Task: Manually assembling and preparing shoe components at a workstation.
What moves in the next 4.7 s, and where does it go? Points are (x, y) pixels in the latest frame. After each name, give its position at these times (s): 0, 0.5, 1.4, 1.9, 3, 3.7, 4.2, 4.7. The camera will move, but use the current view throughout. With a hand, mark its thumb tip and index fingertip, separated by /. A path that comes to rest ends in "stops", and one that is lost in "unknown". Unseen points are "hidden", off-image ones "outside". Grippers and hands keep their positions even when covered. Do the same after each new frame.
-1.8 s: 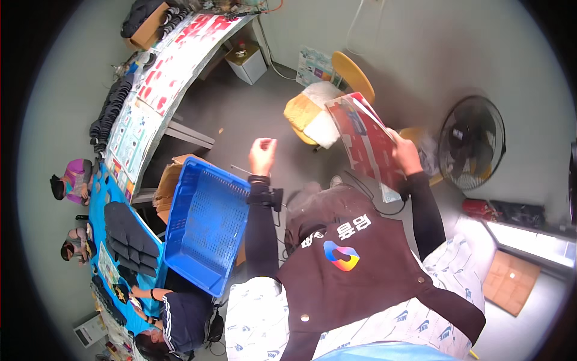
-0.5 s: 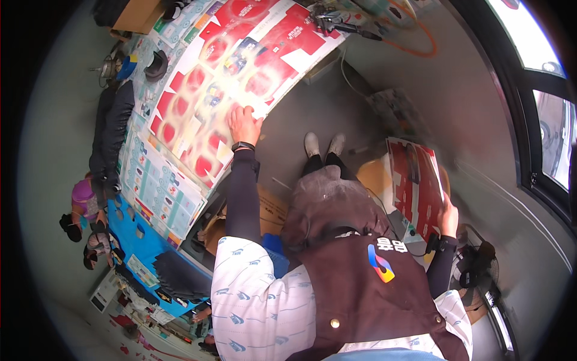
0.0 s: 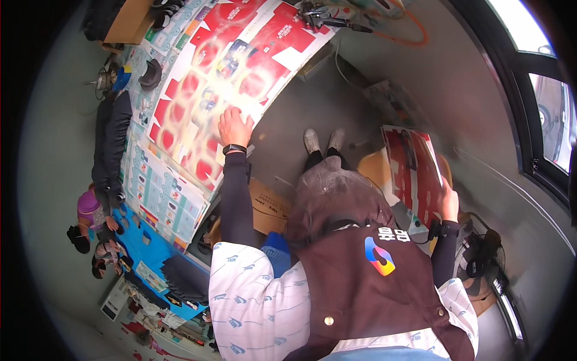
red printed carton sheet: hidden hidden hidden hidden (196, 142) (208, 126) (210, 124) (214, 123)
red printed carton sheet: (415, 176) (423, 176) (428, 166) (400, 100) outside (341, 14) (334, 13) (313, 19)
left hand: (251, 121)/(240, 117) (252, 122)/(245, 121) (249, 122)/(242, 120) (298, 175)/(289, 182) (180, 185)/(180, 178) (185, 163)/(187, 158) (187, 161)/(188, 156) (193, 165)/(196, 167)
right hand: (442, 192)/(442, 178) (449, 192)/(447, 179) (453, 182)/(454, 174) (480, 155)/(477, 140) (449, 78)/(445, 54) (453, 106)/(450, 87) (451, 105)/(449, 88) (427, 90)/(425, 80)

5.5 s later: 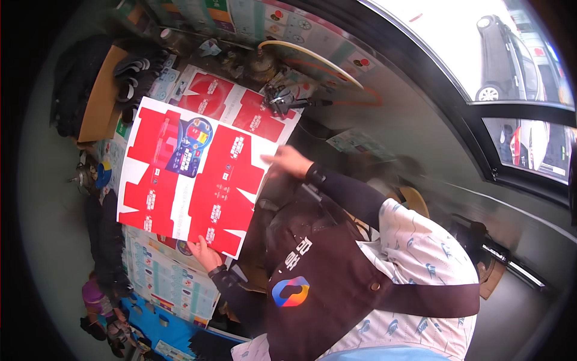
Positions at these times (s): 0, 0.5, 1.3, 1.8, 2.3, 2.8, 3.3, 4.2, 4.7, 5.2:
red printed carton sheet: (194, 179) (189, 176) (196, 173) (185, 167) (187, 182) (198, 179) (198, 182) (202, 182) (203, 177) (190, 195)
metal spray gun with hose: (281, 99) (276, 102) (297, 101) (288, 113) (278, 126) stops
left hand: (197, 236)/(190, 230) (200, 235)/(191, 231) (202, 231)/(194, 226) (202, 214)/(197, 209) (209, 209)/(208, 206) (219, 201)/(218, 200) (219, 206)/(219, 206) (220, 209)/(221, 217) (218, 208)/(204, 215) (255, 212)/(226, 197)
right hand: (264, 154)/(267, 154) (295, 109)/(290, 99) (321, 108)/(318, 101) (278, 143)/(277, 140) (275, 141)/(271, 133) (277, 140)/(276, 136) (277, 144)/(277, 140) (280, 146)/(281, 141) (280, 148)/(289, 138) (259, 184)/(250, 162)

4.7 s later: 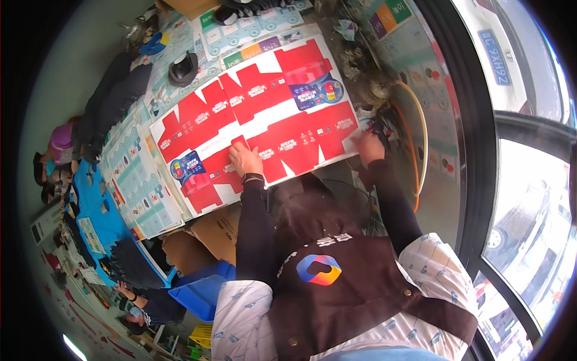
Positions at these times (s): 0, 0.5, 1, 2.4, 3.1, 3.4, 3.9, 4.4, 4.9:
red printed carton sheet: (288, 110) (274, 107) stops
small stack of black heel pieces: (184, 69) (184, 69) (184, 69) (184, 69) (184, 69) (184, 69) (184, 69) (184, 69) (186, 56)
left hand: (259, 147)/(239, 143) (289, 174)/(275, 143) (199, 215)/(191, 213) (142, 312)/(132, 300) (117, 349)/(112, 340) outside (124, 358)/(122, 352) (133, 276)/(132, 271) (140, 257)/(140, 252)
right hand: (351, 139)/(363, 136) (310, 153)/(318, 129) (264, 175)/(262, 156) (76, 281)/(78, 284) (124, 330)/(112, 318) outside/(136, 350) (121, 311)/(107, 291) (162, 93)/(171, 93) (189, 54)/(208, 50)

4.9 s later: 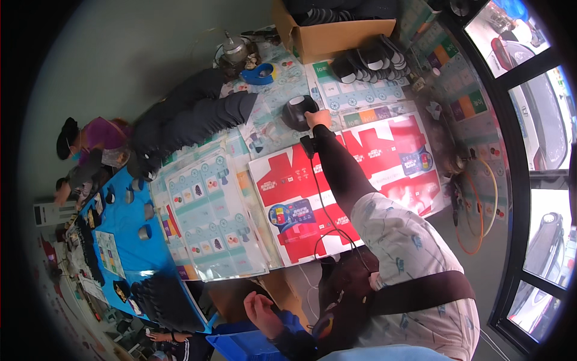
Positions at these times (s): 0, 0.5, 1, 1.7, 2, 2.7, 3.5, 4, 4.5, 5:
small stack of black heel pieces: (299, 113) (292, 100) (306, 88) (331, 65) (331, 66) (332, 66) (286, 63) stops
left hand: (256, 299)/(255, 293) (259, 290)/(259, 286) (269, 278)/(268, 273) (277, 278)/(275, 275) (275, 276)/(274, 272) (279, 280)/(277, 275) (281, 282)/(280, 279) (282, 277)/(283, 275) (251, 314)/(247, 309) (266, 324)/(263, 324)
right hand: (305, 112)/(320, 113) (299, 100)/(306, 96) (314, 89)/(319, 87) (335, 70)/(342, 68) (336, 69)/(343, 70) (335, 69)/(341, 71) (291, 61)/(300, 60) (295, 94)/(296, 92) (260, 319)/(256, 319) (244, 352)/(241, 351)

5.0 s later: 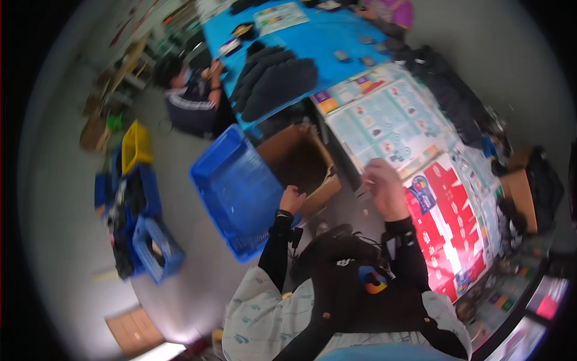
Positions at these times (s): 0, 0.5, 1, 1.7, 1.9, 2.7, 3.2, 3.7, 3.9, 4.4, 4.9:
left hand: (302, 194)/(295, 191) (267, 234)/(274, 232) (270, 237)/(278, 239) (314, 183)/(316, 180) (315, 165)/(316, 160) (277, 145)/(274, 144) (263, 133)/(245, 131) (259, 127)/(241, 116) (258, 127)/(243, 114) (257, 125)/(244, 112) (257, 122)/(239, 111)
right hand: (370, 171)/(367, 167) (376, 182)/(372, 181) (375, 182)/(371, 181) (379, 183)/(375, 182) (379, 175)/(375, 175) (332, 106)/(330, 109) (320, 91)/(324, 94) (316, 84)/(322, 82) (316, 88)/(318, 82) (312, 92)/(311, 87) (317, 94)/(317, 90)

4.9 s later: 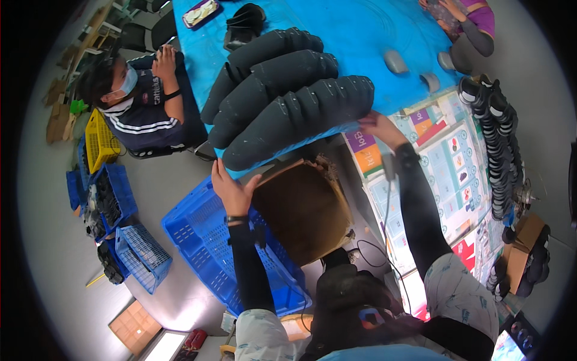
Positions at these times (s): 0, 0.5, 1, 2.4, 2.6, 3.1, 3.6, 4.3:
left hand: (252, 174)/(218, 157) (314, 260)/(329, 248) outside (257, 161)/(232, 141) (253, 163)/(227, 143) (254, 161)/(231, 141) stops
right hand: (360, 132)/(358, 117) (370, 244)/(352, 239) (363, 226)/(355, 210) (350, 128)/(349, 109) (341, 128)/(341, 107) (340, 127)/(337, 112) (340, 129)/(338, 111) (342, 134)/(340, 117)

